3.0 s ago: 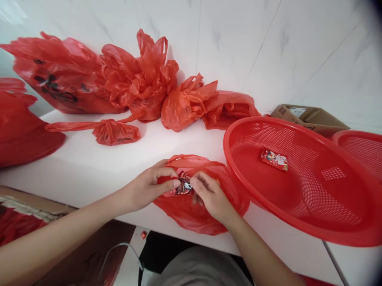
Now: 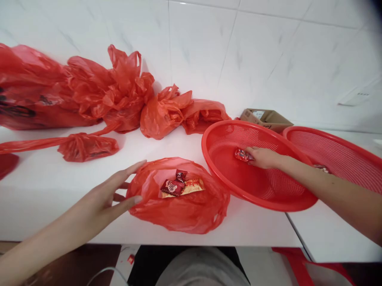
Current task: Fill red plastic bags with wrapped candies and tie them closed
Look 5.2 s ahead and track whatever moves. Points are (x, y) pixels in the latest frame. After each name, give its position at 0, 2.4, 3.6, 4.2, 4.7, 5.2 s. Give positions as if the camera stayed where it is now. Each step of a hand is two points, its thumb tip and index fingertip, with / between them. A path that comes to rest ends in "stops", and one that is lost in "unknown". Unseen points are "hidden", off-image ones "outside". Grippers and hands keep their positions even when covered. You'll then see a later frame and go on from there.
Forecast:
red plastic bag: (179, 199) (158, 191) (151, 196) (140, 206) (154, 194) (159, 199)
right hand: (248, 162)/(242, 154) (206, 63)/(208, 66) (156, 119)/(142, 114) (190, 156)/(187, 164) (198, 152)/(197, 162) (171, 185)/(174, 176)

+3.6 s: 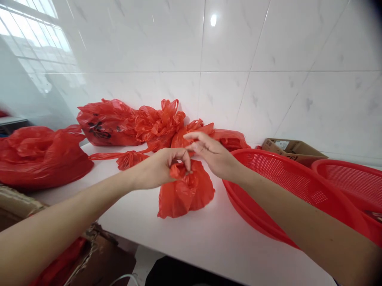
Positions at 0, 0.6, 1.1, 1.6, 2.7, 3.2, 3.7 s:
red plastic bag: (186, 192) (176, 201) (183, 197) (182, 209) (183, 203) (179, 201) (179, 204)
right hand: (192, 146)/(184, 143) (211, 172)/(209, 179) (217, 170)/(216, 179) (193, 199)/(195, 192) (191, 190)/(196, 190) (202, 202)/(202, 212) (210, 219)/(212, 235)

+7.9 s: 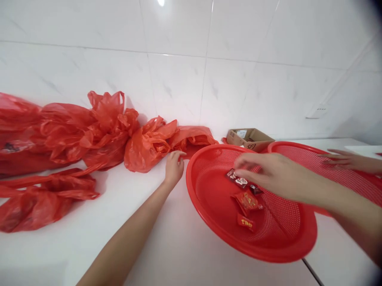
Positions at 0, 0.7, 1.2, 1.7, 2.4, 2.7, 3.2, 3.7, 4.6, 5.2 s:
red plastic bag: hidden (197, 136) (209, 105) (173, 203) (134, 232) (153, 237) (175, 270) (159, 280) (195, 274) (194, 261)
left hand: (182, 158)/(186, 154) (190, 139)/(195, 136) unknown
right hand: (239, 171)/(242, 171) (200, 137)/(199, 137) (234, 91)/(234, 85) (209, 153)/(203, 154) (156, 245)/(143, 229) (201, 184)/(202, 169) (187, 201)/(184, 183) (188, 255)/(187, 204) outside (237, 279)/(219, 256)

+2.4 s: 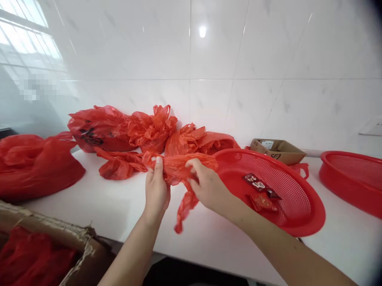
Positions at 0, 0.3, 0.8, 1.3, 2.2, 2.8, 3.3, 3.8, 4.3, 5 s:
red plastic bag: (179, 171) (185, 182) (196, 200) (184, 212) (206, 219) (207, 214) (219, 212) (222, 214) (222, 209) (218, 222)
pair of dark red candies with white print: (255, 182) (255, 182) (255, 182) (255, 182) (255, 182) (255, 182) (288, 192) (273, 193) (268, 187) (217, 199)
left hand: (162, 156)/(170, 161) (146, 174)/(139, 183) (178, 204)/(177, 193) (169, 197)/(171, 200) (194, 200)/(193, 191) (186, 198)/(188, 195) (195, 193)/(198, 192) (197, 193)/(200, 189) (197, 193)/(192, 179) (201, 206)/(199, 188)
right hand: (188, 181)/(183, 172) (216, 159)/(218, 152) (206, 166)/(206, 157) (203, 199)/(206, 176) (214, 231)/(204, 230) (232, 218)/(223, 209) (292, 200)/(279, 187) (273, 198)/(275, 195) (272, 192)/(269, 185) (228, 207)/(220, 206)

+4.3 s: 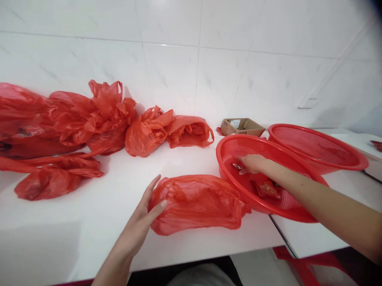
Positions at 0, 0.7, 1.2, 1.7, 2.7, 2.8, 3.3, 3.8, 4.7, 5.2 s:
red plastic bag: (197, 204) (194, 220) (190, 205) (187, 205) (188, 206) (189, 205) (190, 206) (178, 201) (191, 160) (176, 154)
pair of dark red candies with white print: (238, 166) (190, 197) (193, 195) (193, 195) (193, 195) (193, 195) (193, 195) (193, 195) hidden hidden
red and gold candy packet: (266, 188) (266, 188) (266, 188) (260, 184) (181, 201) (181, 201) (181, 201) (181, 201) hidden hidden
small dark wrapped candy: (278, 184) (278, 184) (278, 184) hidden hidden (270, 181) (235, 162) hidden hidden hidden
left hand: (166, 196)/(160, 177) (173, 209)/(171, 186) (164, 200)/(156, 179) (155, 202)/(144, 185) (158, 205)/(154, 184) (156, 203)/(153, 186) (154, 208)/(156, 208) (138, 202)/(141, 206) (139, 155)/(143, 145) (130, 102)/(139, 103)
right hand: (241, 170)/(239, 163) (203, 199)/(195, 198) (242, 158)/(230, 152) (261, 190)/(261, 184) unknown

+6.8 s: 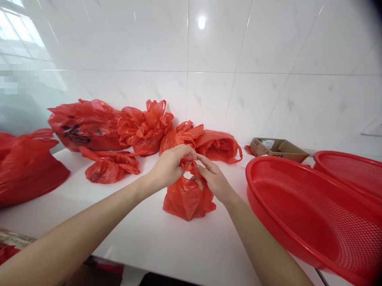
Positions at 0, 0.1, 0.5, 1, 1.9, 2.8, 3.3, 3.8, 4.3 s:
red plastic bag: (189, 195) (188, 195) (191, 184) (189, 179) (201, 180) (200, 181) (198, 185) (199, 187) (191, 184)
left hand: (183, 164)/(194, 162) (190, 162)/(198, 161) (162, 169)/(160, 180) unknown
right hand: (196, 164)/(188, 158) (198, 164)/(193, 167) (217, 161)/(216, 168) (196, 175)/(205, 172) (224, 174)/(228, 172) (221, 174)/(223, 173) (211, 176)/(212, 176) (215, 180)/(215, 182) (204, 176)/(214, 187)

